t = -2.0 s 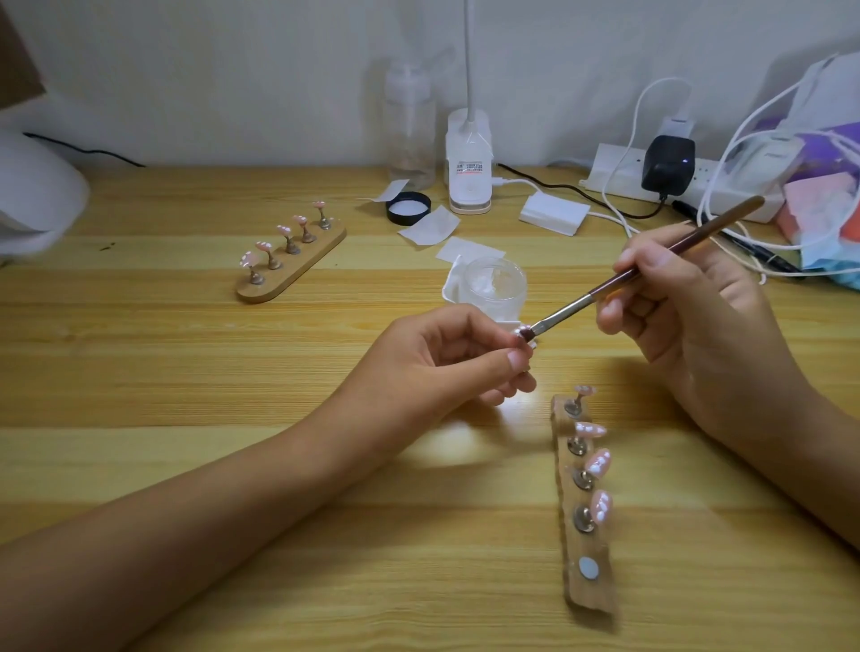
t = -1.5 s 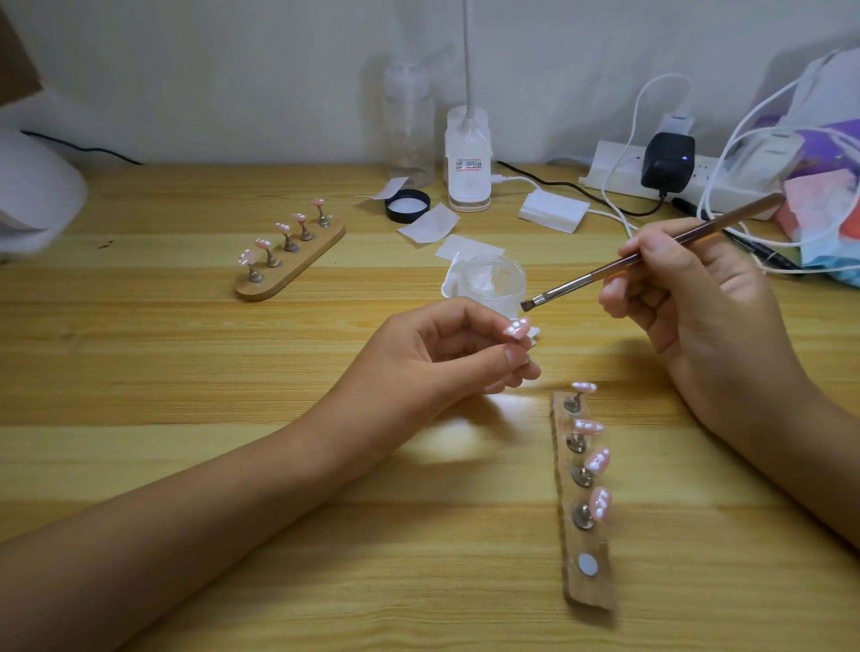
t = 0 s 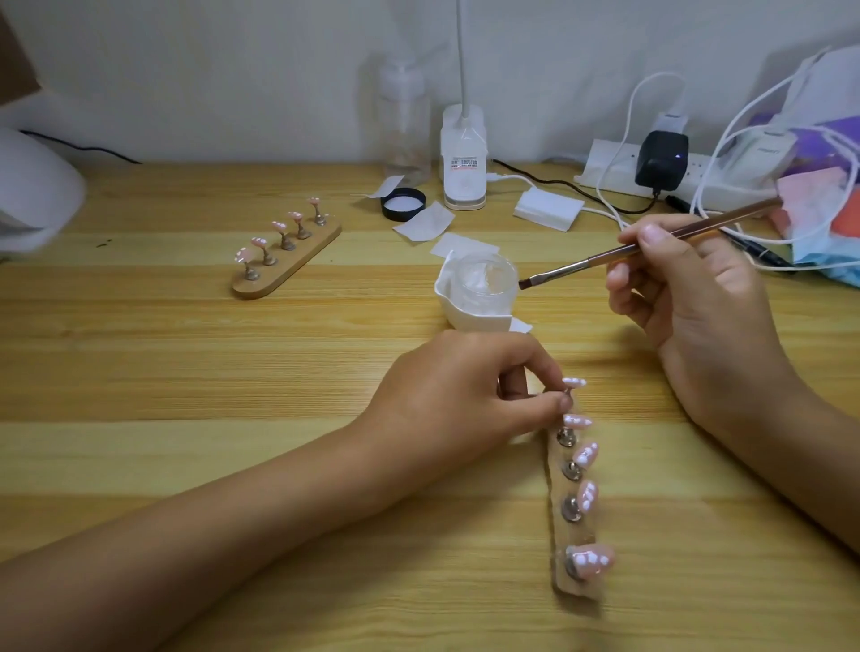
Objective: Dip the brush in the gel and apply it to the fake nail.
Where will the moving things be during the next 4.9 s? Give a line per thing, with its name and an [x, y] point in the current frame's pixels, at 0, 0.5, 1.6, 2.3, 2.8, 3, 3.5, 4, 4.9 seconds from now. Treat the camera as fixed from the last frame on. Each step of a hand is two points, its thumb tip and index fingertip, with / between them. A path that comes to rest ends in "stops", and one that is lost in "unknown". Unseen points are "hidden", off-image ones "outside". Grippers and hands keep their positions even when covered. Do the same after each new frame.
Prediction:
brown-handled nail brush: [650, 243] [678, 233] [618, 265] [616, 306] [637, 291] [684, 264] [684, 237] [645, 263] [649, 257]
clear gel jar with paper wrap: [478, 290] [478, 290] [503, 290] [510, 303] [506, 301] [494, 293] [484, 286] stops
pink fake nail on metal stand: [571, 390] [452, 276] [456, 272] [464, 277] [460, 274] [443, 268] [423, 263] [526, 342] [532, 353]
left hand: [571, 402]/[561, 395] [468, 287]/[459, 290] [465, 281]/[467, 285] [471, 287]/[485, 284] [468, 286]/[479, 283] [460, 277]/[465, 272] [443, 270]/[444, 264] [532, 364]/[527, 355] [531, 373]/[524, 368]
right hand: [638, 229]/[627, 233] [650, 229]/[642, 220] [618, 255]/[584, 262] [607, 285]/[577, 297] [619, 269]/[591, 293] [676, 250]/[642, 269] [698, 229]/[675, 232] [658, 238]/[646, 242] [651, 242]/[649, 238]

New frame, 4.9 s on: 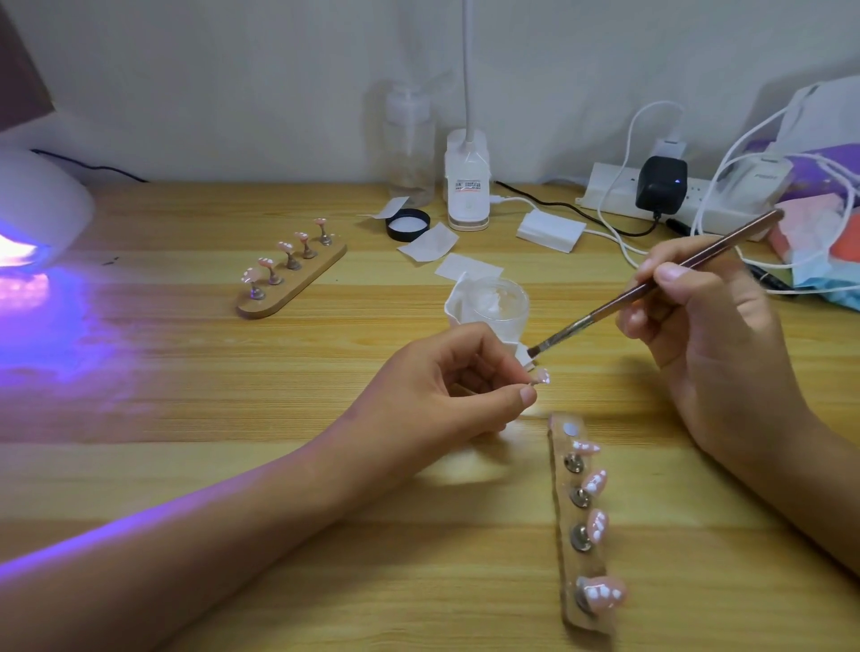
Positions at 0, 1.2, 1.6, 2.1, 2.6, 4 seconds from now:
brown-handled nail brush: [654, 284] [638, 291] [653, 283] [658, 281] [656, 283] [669, 275]
pink fake nail on metal stand: [539, 378] [542, 380] [539, 371] [542, 379] [541, 376] [584, 406]
left hand: [539, 398]/[532, 394] [536, 398]/[540, 389] [537, 391]/[530, 383] [537, 398]/[526, 393] [540, 394]/[527, 392] [588, 416]/[585, 412]
right hand: [656, 269]/[655, 266] [638, 254]/[637, 267] [656, 249]/[654, 257] [665, 250]/[657, 257] [670, 253]/[659, 265] [675, 253]/[678, 256]

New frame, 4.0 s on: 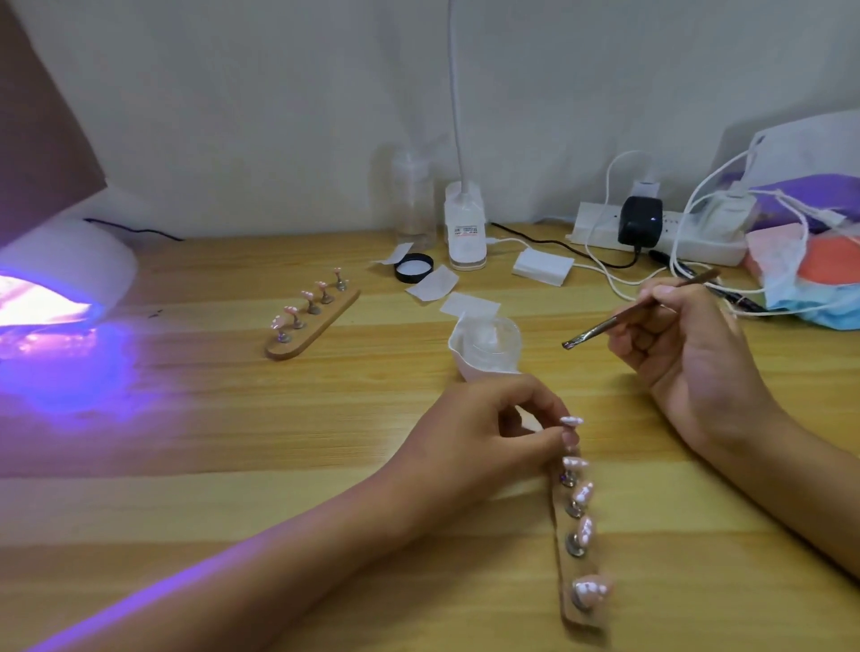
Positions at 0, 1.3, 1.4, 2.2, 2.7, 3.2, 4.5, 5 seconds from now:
brown-handled nail brush: [641, 308] [630, 294] [621, 302] [601, 342] [593, 380] [637, 311] [626, 298] [621, 307]
clear gel jar with paper wrap: [486, 347] [486, 347] [486, 347] [497, 352] [502, 355] [492, 345] [488, 338] [486, 335]
pink fake nail on metal stand: [571, 428] [551, 426] stops
pink fake nail on metal stand: [571, 469] [425, 329] [427, 331] [455, 328] [460, 332] [446, 319] [453, 317] [519, 384]
left hand: [576, 437]/[573, 432] [439, 338]/[445, 338] [443, 336]/[446, 336] [464, 336]/[474, 333] [464, 334]/[482, 331] [458, 320]/[476, 320] [467, 322]/[470, 328] [517, 405]/[518, 402]
right hand: [646, 288]/[645, 293] [627, 293]/[607, 287] [627, 307]/[593, 294] [599, 339]/[560, 340] [580, 377]/[551, 384] [647, 308]/[615, 311] [638, 281]/[625, 282] [640, 285]/[624, 296]

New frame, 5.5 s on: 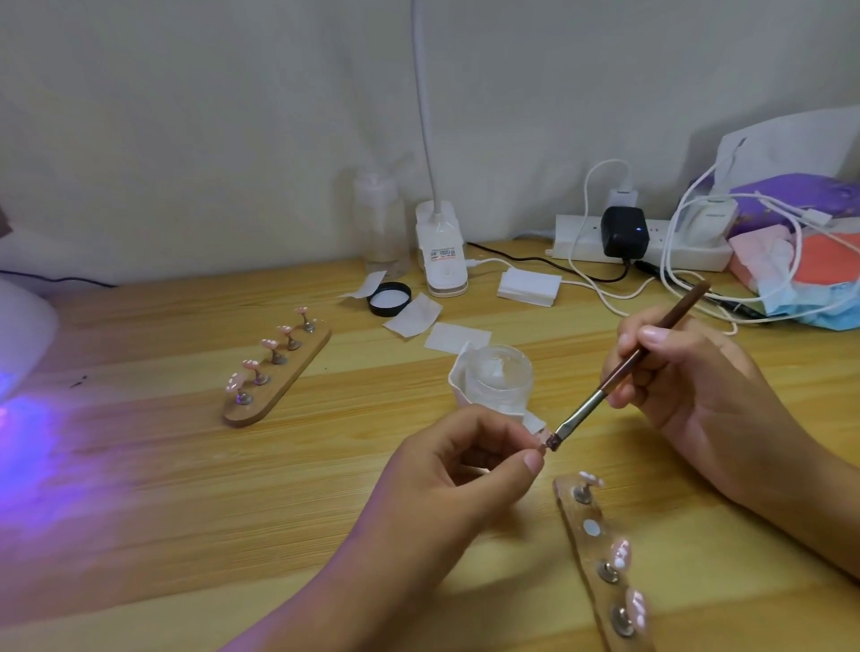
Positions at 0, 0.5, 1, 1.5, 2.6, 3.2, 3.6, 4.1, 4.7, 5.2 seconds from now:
brown-handled nail brush: [629, 364] [625, 361] [620, 374] [630, 345] [628, 356] [626, 359] [635, 322] [616, 356] [632, 342] [623, 351]
left hand: [542, 462]/[546, 460] [545, 467]/[553, 464] [545, 473]/[547, 477] [547, 465]/[559, 448] [540, 462]/[545, 458] [539, 461]/[541, 463] [540, 460]/[544, 448] [549, 464]/[545, 457] [545, 464]/[547, 460] [545, 471]/[549, 469]
right hand: [634, 337]/[629, 354] [626, 334]/[619, 348] [631, 341]/[618, 358] [642, 318]/[634, 335] [639, 331]/[624, 345] [631, 331]/[623, 348] [650, 303]/[630, 314] [629, 332]/[619, 346] [640, 321]/[633, 337] [629, 332]/[620, 335]

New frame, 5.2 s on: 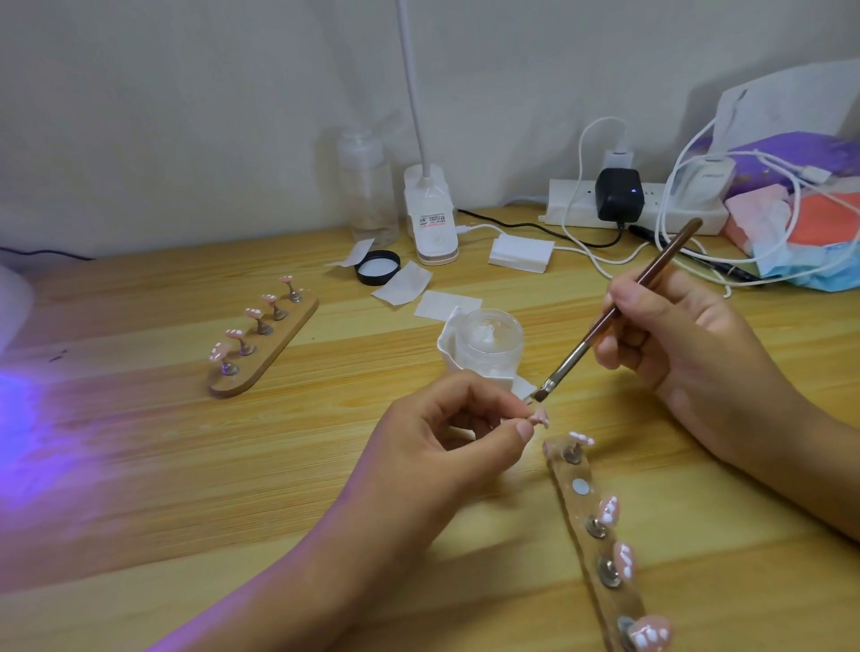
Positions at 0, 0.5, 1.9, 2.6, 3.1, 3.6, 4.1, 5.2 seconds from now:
brown-handled nail brush: [615, 311] [614, 313] [624, 299] [632, 286] [647, 278] [613, 302] [614, 320] [612, 335]
clear gel jar with paper wrap: [482, 344] [482, 344] [482, 344] [482, 344] [482, 344] [487, 351] [503, 354] [509, 361]
pink fake nail on metal stand: [537, 417] [535, 414] [589, 473] stops
pink fake nail on metal stand: [603, 518] [603, 518] [603, 518] [590, 474] [425, 348] [443, 347] [471, 362] [463, 361]
left hand: [535, 431]/[539, 428] [533, 426]/[539, 427] [586, 484]/[599, 468] [598, 512]/[588, 503] [440, 354]/[444, 353] [448, 347]/[453, 354] [476, 376]/[493, 378] [484, 374]/[494, 358]
right hand: [622, 290]/[613, 294] [624, 295]/[609, 295] [632, 274]/[616, 284] [634, 265]/[627, 275] [648, 281]/[619, 268] [613, 304]/[594, 297] [619, 309]/[586, 325] [612, 329]/[581, 343]

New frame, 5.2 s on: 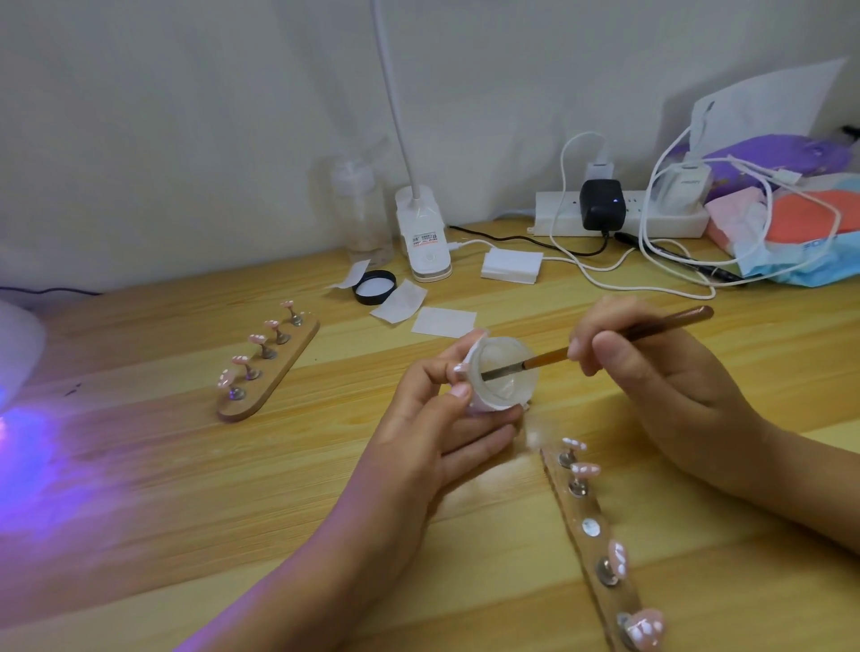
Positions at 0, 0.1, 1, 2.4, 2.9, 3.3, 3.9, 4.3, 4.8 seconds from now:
brown-handled nail brush: [595, 344] [611, 322] [612, 290] [610, 332] [617, 314] [604, 311] [597, 339] [615, 313] [603, 324]
clear gel jar with paper wrap: [500, 374] [484, 370] [485, 366] [475, 359] stops
pink fake nail on metal stand: [457, 376] [440, 363] [444, 360] [518, 407] [523, 412] [525, 418] [529, 432] [525, 405] [519, 403]
left hand: [477, 387]/[487, 371] [460, 373]/[471, 362] [459, 369]/[468, 362] [516, 420]/[527, 416] [523, 424]/[529, 425] [524, 431]/[531, 433] [526, 438]/[532, 443] [528, 421]/[536, 408] [519, 426]/[526, 413]
right hand: [594, 339]/[567, 353] [617, 312]/[588, 327] [623, 267]/[618, 268] [625, 316]/[620, 319] [623, 305]/[619, 305] [618, 286]/[609, 292] [606, 314]/[598, 322] [632, 290]/[617, 293] [620, 302]/[607, 307]

